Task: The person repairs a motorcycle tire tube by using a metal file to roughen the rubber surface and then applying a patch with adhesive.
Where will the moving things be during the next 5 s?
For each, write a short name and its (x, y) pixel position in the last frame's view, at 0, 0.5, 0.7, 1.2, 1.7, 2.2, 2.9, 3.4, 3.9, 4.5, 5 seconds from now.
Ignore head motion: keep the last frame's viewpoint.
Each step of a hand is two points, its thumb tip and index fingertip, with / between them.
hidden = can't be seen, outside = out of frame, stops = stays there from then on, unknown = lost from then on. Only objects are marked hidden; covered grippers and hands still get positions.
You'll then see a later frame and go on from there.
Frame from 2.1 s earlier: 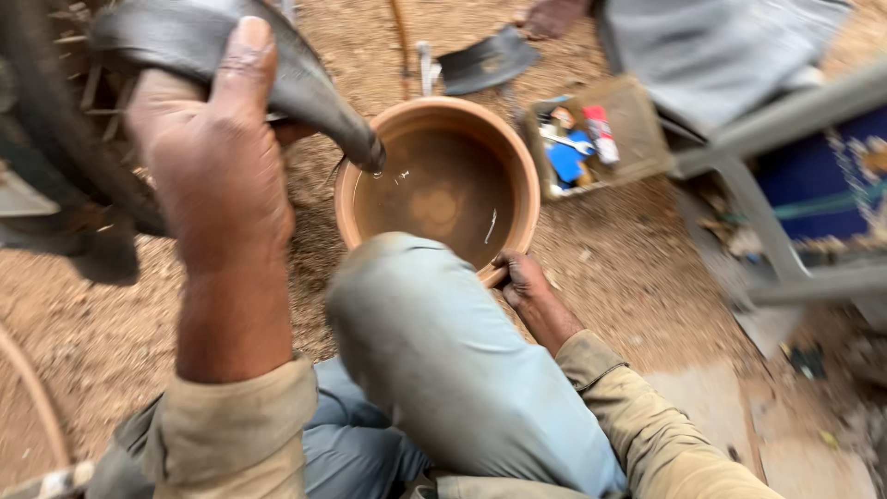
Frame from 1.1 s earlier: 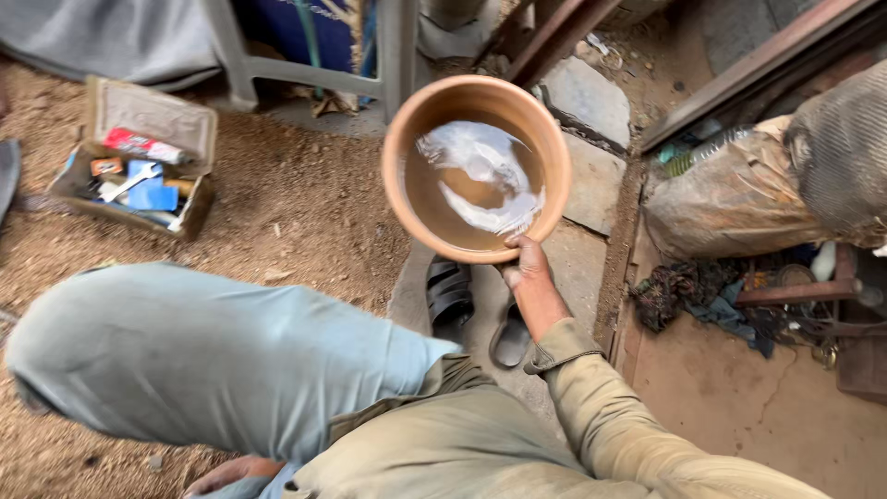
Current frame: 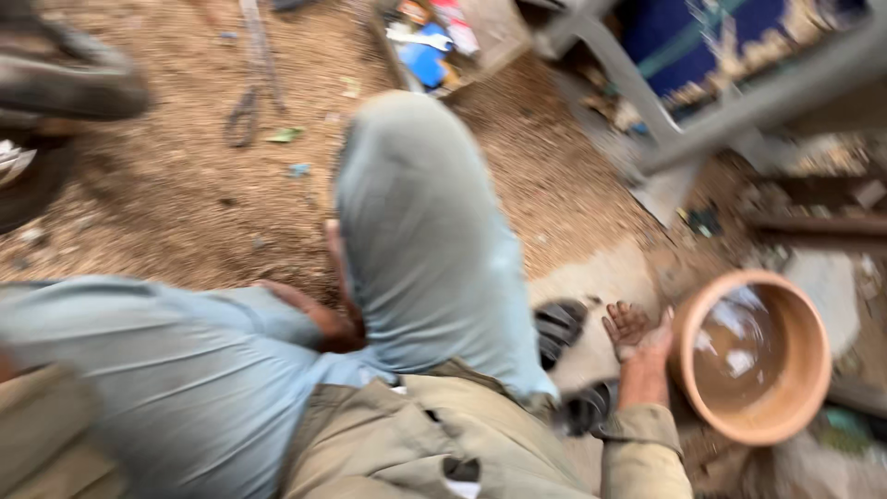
black rubber inner tube: (83, 83) outside outside (46, 104) (150, 146) (109, 191) (177, 189) (147, 166) (198, 163) (186, 155) (219, 164)
flat metal file: (372, 29) (372, 29) (372, 29) (372, 29) (372, 29) (372, 29) (372, 29) (372, 29) (372, 29) (372, 29) (406, 26)
open plastic toolbox with repair supplies: (446, 42) (446, 42) (446, 42) (446, 42) (446, 42) (446, 42) (446, 42) (446, 42) (496, 68) (515, 144) (547, 125)
left hand: (402, 199)/(401, 173) outside (43, 269)/(39, 290) (44, 288)/(134, 266) outside (1, 261)/outside outside outside outside/(25, 218) outside/(12, 192) outside/(50, 223)
right hand: (671, 310)/(634, 305) (173, 63)/outside outside/(28, 151) outside outside (174, 164)/(156, 138) (197, 252)/(205, 225) (332, 142)/(331, 124) (450, 137)/(477, 138) (471, 198)/(489, 203) (445, 85)/(461, 84)

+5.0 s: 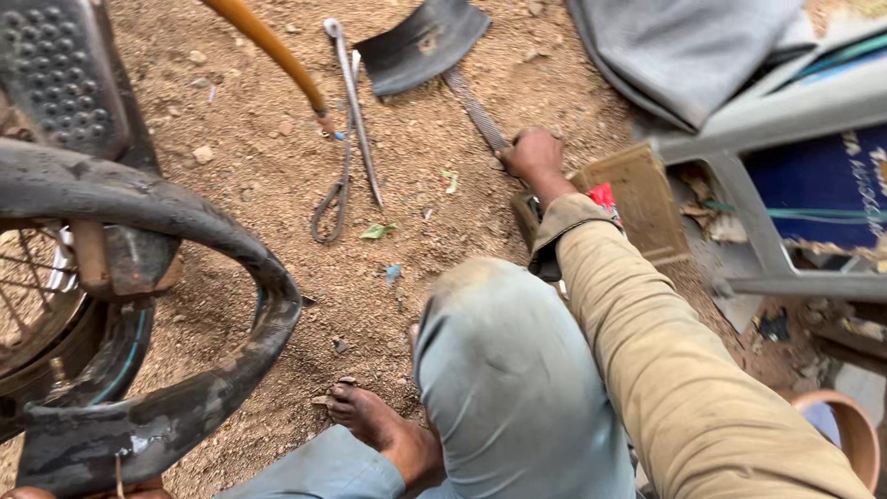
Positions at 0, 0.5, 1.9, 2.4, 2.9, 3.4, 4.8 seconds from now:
black rubber inner tube: (274, 291) (270, 269) (214, 461) (185, 465) (186, 450) (193, 442) (159, 464)
flat metal file: (480, 115) (474, 96) (252, 306) (197, 220) (89, 173) outside outside
left hand: (2, 468)/(86, 404) (29, 460)/(150, 416) outside outside outside/(67, 490) outside/(95, 473) outside/(125, 482)
right hand: (498, 152)/(514, 149) (489, 142)/(511, 131) (332, 252)/(347, 248) (324, 239)/(329, 237) (186, 180)/(194, 201) (234, 355)/(234, 309) outside

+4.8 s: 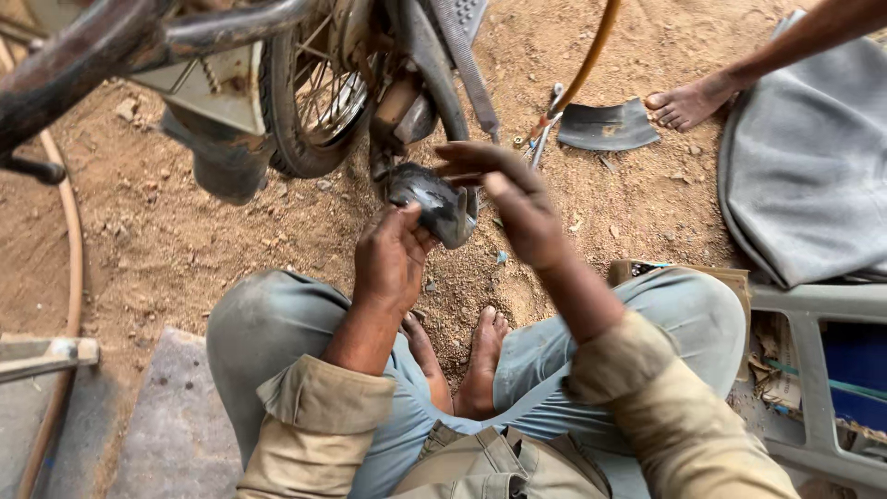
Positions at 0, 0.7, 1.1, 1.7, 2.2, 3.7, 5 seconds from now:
black rubber inner tube: (443, 201) (427, 190) (466, 210) (468, 204) (476, 208) (431, 189) (438, 176)
flat metal file: (467, 69) (467, 69) (467, 69) (467, 69) (503, 39) (441, 102) (468, 245)
left hand: (406, 205)/(418, 199) (423, 216)/(435, 208) (409, 205)/(424, 200) (406, 197)/(424, 191) (424, 210)/(426, 194) (448, 229)/(444, 202) (442, 219)/(436, 193)
right hand: (493, 180)/(458, 145) (427, 142)/(431, 109) (529, 117)/(542, 107) (535, 209)/(546, 193) (503, 97)/(505, 112) (492, 244)/(492, 211) (523, 343)/(523, 311)

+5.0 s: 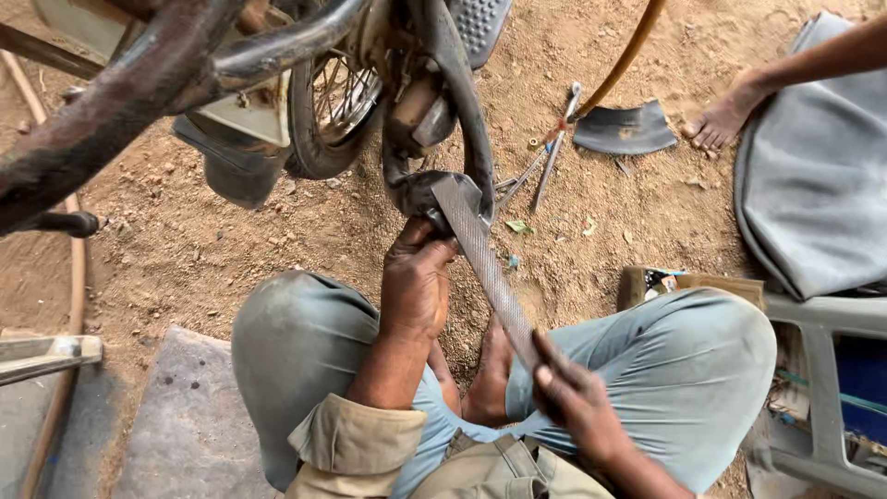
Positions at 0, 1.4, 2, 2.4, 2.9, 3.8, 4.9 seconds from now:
black rubber inner tube: (450, 194) (461, 209) (455, 213) (446, 209) stops
flat metal file: (485, 270) (487, 135) (487, 164) (473, 124) (480, 147) (499, 287) (492, 278)
left hand: (454, 238)/(448, 212) (464, 251)/(463, 220) (460, 254)/(458, 222) (470, 258)/(472, 230) (474, 257)/(475, 231) (470, 256)/(469, 231) (464, 252)/(464, 236)
right hand: (534, 363)/(532, 328) (511, 260)/(511, 227) (523, 285)/(521, 251) (503, 253)/(507, 217) (506, 271)/(510, 236) (538, 372)/(537, 333) (529, 367)/(524, 328)

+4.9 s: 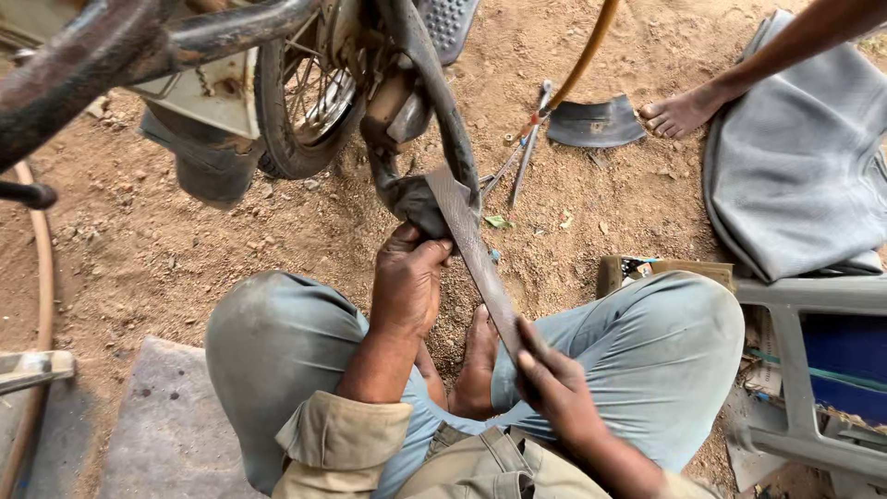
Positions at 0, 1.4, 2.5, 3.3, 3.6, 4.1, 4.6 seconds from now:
black rubber inner tube: (430, 198) (410, 196) (419, 189) (424, 196) (423, 196) (418, 199) (428, 203)
flat metal file: (475, 263) (444, 201) (462, 226) (445, 146) (463, 219) (448, 154) (443, 125)
left hand: (448, 241)/(446, 225) (418, 229)/(405, 213) (430, 229)/(424, 208) (448, 234)/(445, 214) (434, 228)/(425, 211) (426, 232)/(415, 215) (437, 234)/(428, 218)
right hand: (518, 352)/(512, 314) (497, 296)/(489, 259) (521, 330)/(514, 292) (481, 282)/(479, 246) (520, 329)/(515, 287) (508, 286)/(503, 249) (500, 249)/(494, 216)

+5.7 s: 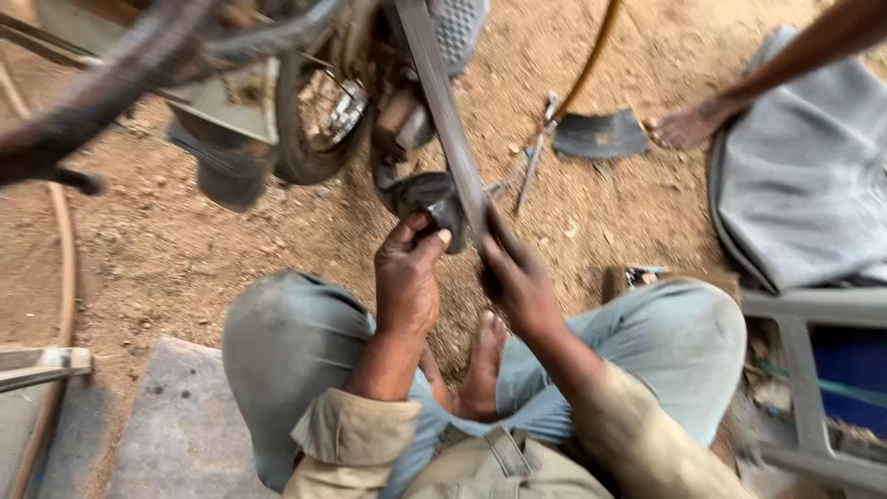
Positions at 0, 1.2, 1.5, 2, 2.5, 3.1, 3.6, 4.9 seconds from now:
black rubber inner tube: (437, 201) (450, 204) (434, 216) (442, 213) (438, 216) (472, 228) (450, 207) (429, 215)
flat metal file: (446, 118) (474, 254) (447, 157) (464, 186) (479, 253) (505, 201) (473, 259) (433, 122)
left hand: (441, 234)/(436, 213) (448, 246)/(442, 221) (457, 251)/(458, 232) (463, 257)/(464, 239) (461, 259)/(461, 245) (490, 274)/(499, 256) (451, 249)/(448, 231) (449, 251)/(450, 226)
right hand: (489, 253)/(488, 219) (521, 343)/(510, 314) (491, 277)/(488, 244) (500, 298)/(498, 266) (515, 339)/(512, 308) (519, 302)/(519, 269) (517, 341)/(510, 307) (485, 250)/(483, 218)

